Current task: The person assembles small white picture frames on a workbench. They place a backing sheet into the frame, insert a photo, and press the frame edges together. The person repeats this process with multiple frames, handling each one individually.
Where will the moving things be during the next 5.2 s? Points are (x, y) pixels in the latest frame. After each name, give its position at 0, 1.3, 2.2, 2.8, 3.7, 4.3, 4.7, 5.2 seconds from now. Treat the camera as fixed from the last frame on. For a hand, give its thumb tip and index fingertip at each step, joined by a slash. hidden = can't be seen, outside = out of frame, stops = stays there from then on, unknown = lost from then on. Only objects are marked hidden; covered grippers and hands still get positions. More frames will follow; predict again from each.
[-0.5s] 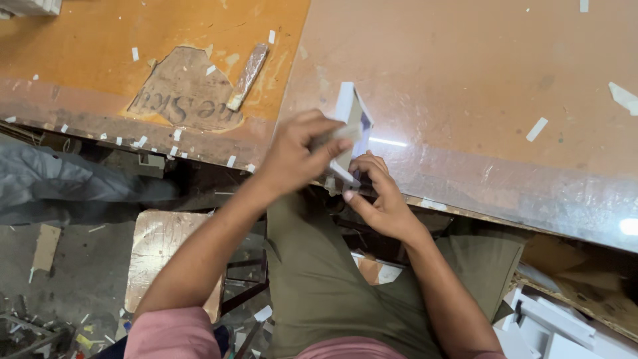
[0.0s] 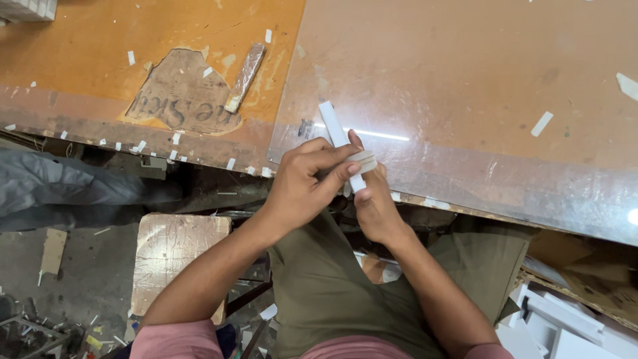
small white square frame: (342, 145) (365, 148) (389, 126) (393, 130) (401, 124) (429, 118) (429, 117) (425, 127)
flat grey-beige pressing stick: (354, 163) (350, 182) (339, 130) (349, 133) (342, 107) (399, 70) (390, 125) (402, 95)
left hand: (356, 167)/(357, 148) (346, 193)/(352, 162) (361, 138)/(349, 114) (371, 141)/(357, 111) (356, 114)/(349, 98) (422, 69)/(435, 62) (414, 134)/(422, 122) (430, 93)/(437, 87)
right hand: (368, 196)/(349, 140) (368, 202)/(367, 135) (412, 133)/(428, 105) (420, 134)/(426, 121) (402, 157)/(407, 125) (422, 168)/(490, 89) (412, 160)/(487, 90) (414, 172)/(490, 82)

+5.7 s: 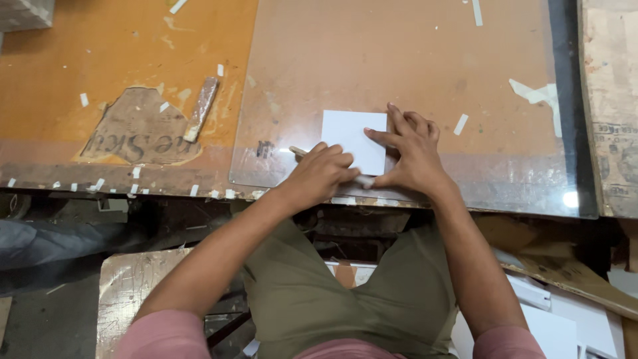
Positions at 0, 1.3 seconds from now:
flat grey-beige pressing stick: (330, 167) (284, 93)
left hand: (341, 184)/(356, 177) (294, 81)/(291, 66)
right hand: (368, 193)/(369, 137) (390, 95)/(421, 63)

